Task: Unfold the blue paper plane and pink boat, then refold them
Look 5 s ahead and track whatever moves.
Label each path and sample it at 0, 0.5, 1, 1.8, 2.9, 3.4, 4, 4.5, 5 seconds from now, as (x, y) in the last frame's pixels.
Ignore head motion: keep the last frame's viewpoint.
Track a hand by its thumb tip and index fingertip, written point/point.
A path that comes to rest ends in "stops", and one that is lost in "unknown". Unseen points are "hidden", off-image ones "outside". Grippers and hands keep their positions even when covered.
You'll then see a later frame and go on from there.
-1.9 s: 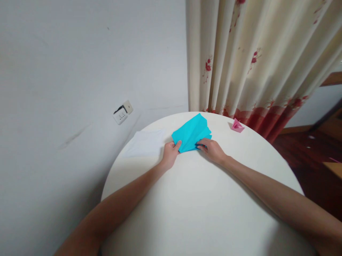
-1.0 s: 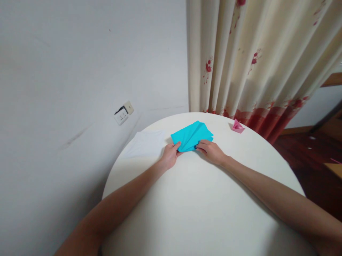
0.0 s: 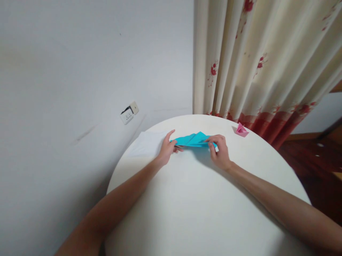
blue paper sheet: (194, 140) (204, 145) (200, 157) (200, 165) (199, 190) (197, 182) (196, 167) (197, 162) (198, 164)
left hand: (179, 142)/(175, 133) (187, 148)/(183, 147) (181, 140)/(176, 144) (185, 148)/(182, 149) (192, 160)/(194, 161) (189, 156)/(190, 158) (182, 146)/(184, 146) (182, 140)/(182, 139) (180, 139)/(181, 149)
right hand: (210, 144)/(207, 145) (225, 129)/(227, 132) (217, 132)/(219, 128) (209, 141)/(217, 148) (198, 159)/(197, 160) (202, 156)/(201, 159) (210, 146)/(206, 149) (209, 140)/(210, 142) (209, 140)/(211, 145)

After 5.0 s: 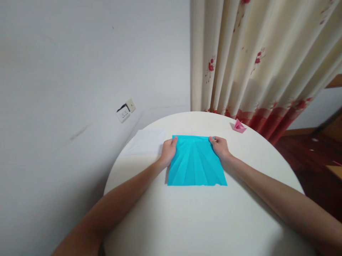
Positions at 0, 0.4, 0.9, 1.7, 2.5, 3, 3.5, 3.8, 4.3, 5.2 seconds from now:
blue paper sheet: (196, 161) (195, 159) (194, 158) (154, 143) (147, 144) stops
pink origami paper: (239, 127) (239, 127) (239, 127) (239, 127) (239, 127) (239, 127) (236, 128) (217, 137) (196, 157) (190, 150)
left hand: (178, 136)/(179, 146) (174, 134)/(178, 145) (176, 134)/(173, 146) (147, 123)/(144, 132) (163, 138)/(160, 132) (162, 135)/(158, 129) (163, 136)/(160, 130) (160, 131)/(159, 126) (193, 158)/(193, 157) (185, 146)/(184, 148)
right hand: (207, 137)/(208, 142) (207, 136)/(207, 137) (209, 136)/(208, 140) (204, 138)/(203, 142) (202, 141)/(200, 145) (231, 124)/(230, 121) (233, 130)/(233, 129) (219, 137)/(216, 136) (197, 157)/(198, 158) (193, 159)/(195, 157)

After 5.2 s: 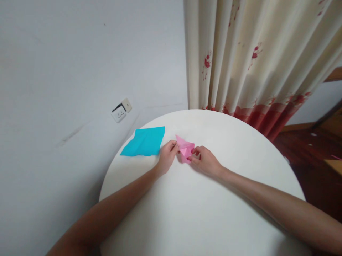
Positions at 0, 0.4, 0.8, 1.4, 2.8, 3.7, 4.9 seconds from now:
pink origami paper: (185, 149) (183, 146) (184, 149) (189, 141) (186, 146) (178, 152) (183, 155)
left hand: (181, 145)/(180, 147) (179, 143)/(177, 146) (180, 144)/(178, 147) (179, 147)/(180, 146) (182, 152)/(183, 151) (175, 151)/(178, 151) (179, 154)/(182, 155)
right hand: (190, 157)/(192, 155) (191, 150)/(193, 149) (188, 156)/(184, 157) (204, 138)/(205, 139) (194, 153)/(191, 152) (195, 160)/(190, 163) (191, 159)/(189, 161)

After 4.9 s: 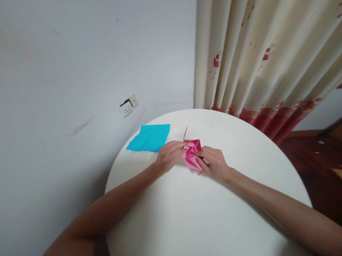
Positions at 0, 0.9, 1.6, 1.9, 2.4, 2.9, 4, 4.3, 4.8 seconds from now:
pink origami paper: (192, 154) (192, 151) (198, 147) (194, 144) (198, 146) (196, 141) (149, 135) (146, 140) (149, 141)
left hand: (185, 152)/(188, 154) (177, 145)/(181, 148) (177, 144)/(181, 146) (172, 141)/(175, 143) (177, 144)/(181, 144) (175, 139)/(174, 143) (145, 141)/(147, 132) (154, 144)/(155, 136) (148, 133)/(149, 128)
right hand: (197, 158)/(195, 160) (205, 147)/(201, 153) (216, 136)/(215, 142) (216, 136)/(216, 142) (215, 134)/(215, 140) (215, 134)/(214, 140) (165, 125)/(164, 127) (158, 126)/(157, 120) (152, 138)/(160, 129)

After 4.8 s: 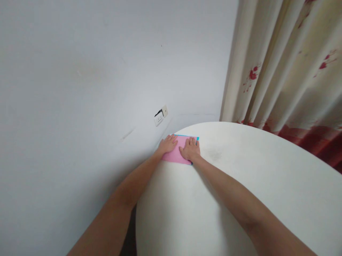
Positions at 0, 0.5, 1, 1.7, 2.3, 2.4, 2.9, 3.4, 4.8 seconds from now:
pink origami paper: (177, 149) (177, 149) (179, 149) (173, 146) (174, 145) (174, 145) (173, 144) (174, 143) (177, 141)
left hand: (176, 141)/(177, 136) (183, 144)/(185, 138) (181, 139)/(180, 134) (176, 140)/(178, 138) (177, 137)/(174, 136) (176, 136)/(173, 137) (180, 140)/(180, 135) (179, 137)/(180, 133) (174, 138)/(172, 137)
right hand: (180, 147)/(188, 139) (186, 145)/(192, 138) (185, 145)/(191, 137) (177, 144)/(180, 137) (177, 139)/(178, 135) (177, 140)/(179, 135) (181, 141)/(183, 136) (179, 140)/(182, 135) (180, 139)/(183, 133)

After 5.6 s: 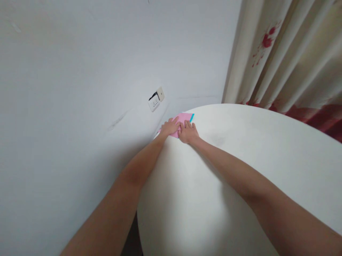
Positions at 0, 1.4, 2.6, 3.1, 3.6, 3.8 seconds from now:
pink origami paper: (177, 125) (181, 131) (181, 127) stops
left hand: (180, 122)/(178, 117) (192, 131)/(190, 126) (226, 150)/(228, 141) (217, 143)/(221, 135) (184, 135)/(190, 129) (188, 129)/(190, 126)
right hand: (178, 130)/(181, 122) (195, 139)/(194, 130) (242, 149)/(237, 141) stops

